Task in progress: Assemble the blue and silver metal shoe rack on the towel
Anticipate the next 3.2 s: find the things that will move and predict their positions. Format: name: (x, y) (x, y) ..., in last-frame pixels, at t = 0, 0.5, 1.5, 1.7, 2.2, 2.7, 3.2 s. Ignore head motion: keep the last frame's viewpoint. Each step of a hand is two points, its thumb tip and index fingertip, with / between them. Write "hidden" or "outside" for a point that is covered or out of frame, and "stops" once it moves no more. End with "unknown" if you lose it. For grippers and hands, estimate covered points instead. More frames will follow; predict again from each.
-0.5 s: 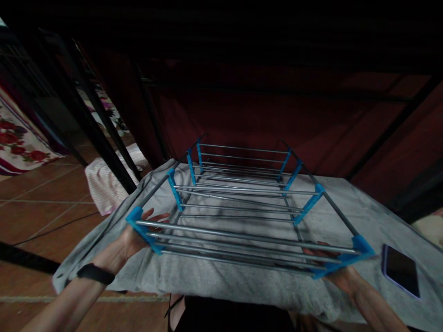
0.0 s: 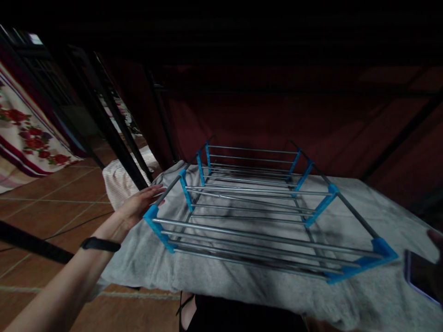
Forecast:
blue and silver metal shoe rack: (253, 207) (250, 204) (254, 200) (255, 200) (255, 200) (248, 200) (244, 198)
left hand: (159, 192)/(162, 187) (184, 173)/(184, 173) (189, 172)/(187, 177) (189, 172)/(188, 177) (189, 172)/(188, 177) (191, 171)/(190, 176) (190, 167)/(192, 174)

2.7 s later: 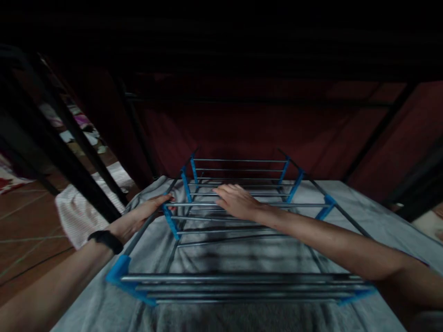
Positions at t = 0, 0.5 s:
right hand: (218, 200)/(216, 192) (331, 186)/(318, 196)

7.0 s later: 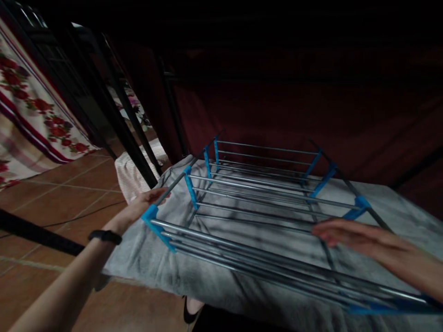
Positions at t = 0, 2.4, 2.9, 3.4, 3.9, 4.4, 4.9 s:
blue and silver metal shoe rack: (262, 208) (256, 199) (255, 202) stops
left hand: (168, 199)/(169, 190) (200, 200)/(201, 204) stops

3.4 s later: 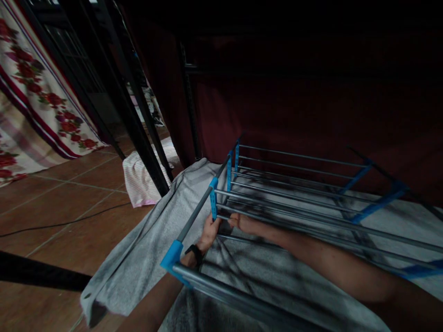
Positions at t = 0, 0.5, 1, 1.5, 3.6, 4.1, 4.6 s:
left hand: (222, 216)/(221, 220) (221, 217)/(220, 221) (221, 217)/(220, 221) (222, 217)/(222, 219) (222, 228)/(222, 224) stops

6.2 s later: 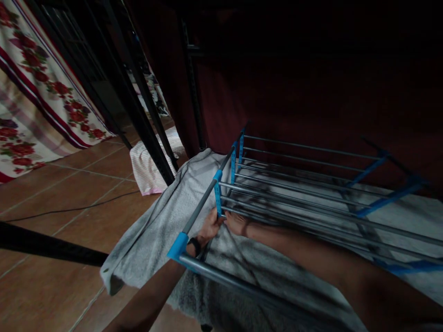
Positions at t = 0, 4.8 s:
right hand: (227, 225)/(220, 216) outside

